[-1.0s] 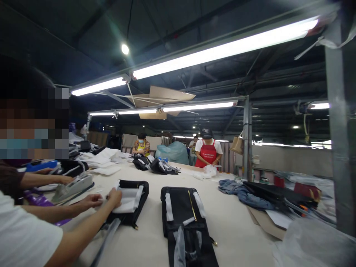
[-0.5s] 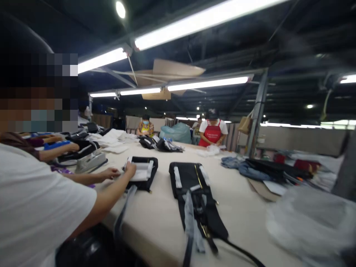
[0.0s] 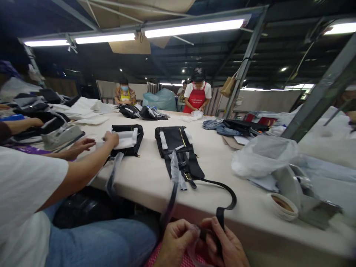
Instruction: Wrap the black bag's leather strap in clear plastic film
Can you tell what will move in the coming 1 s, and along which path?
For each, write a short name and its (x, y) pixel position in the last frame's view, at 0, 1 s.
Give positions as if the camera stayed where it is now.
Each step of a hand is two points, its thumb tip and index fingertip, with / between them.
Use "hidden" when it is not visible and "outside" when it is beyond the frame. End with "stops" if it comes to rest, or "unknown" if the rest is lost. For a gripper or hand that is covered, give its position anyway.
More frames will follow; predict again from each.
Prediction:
black leather bag strap: (222, 192) (242, 212)
clear plastic film sleeve: (193, 245) (213, 263)
left hand: (200, 231)/(197, 241) outside

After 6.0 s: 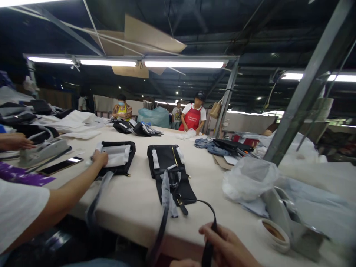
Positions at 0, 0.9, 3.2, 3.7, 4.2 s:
black leather bag strap: (212, 226) (205, 243) (213, 265) (206, 251) (201, 233)
left hand: (106, 141)/(109, 157) outside unknown
right hand: (203, 223)/(203, 233) (199, 238)/(205, 248) outside (201, 239)/(207, 249) (192, 221)/(195, 230)

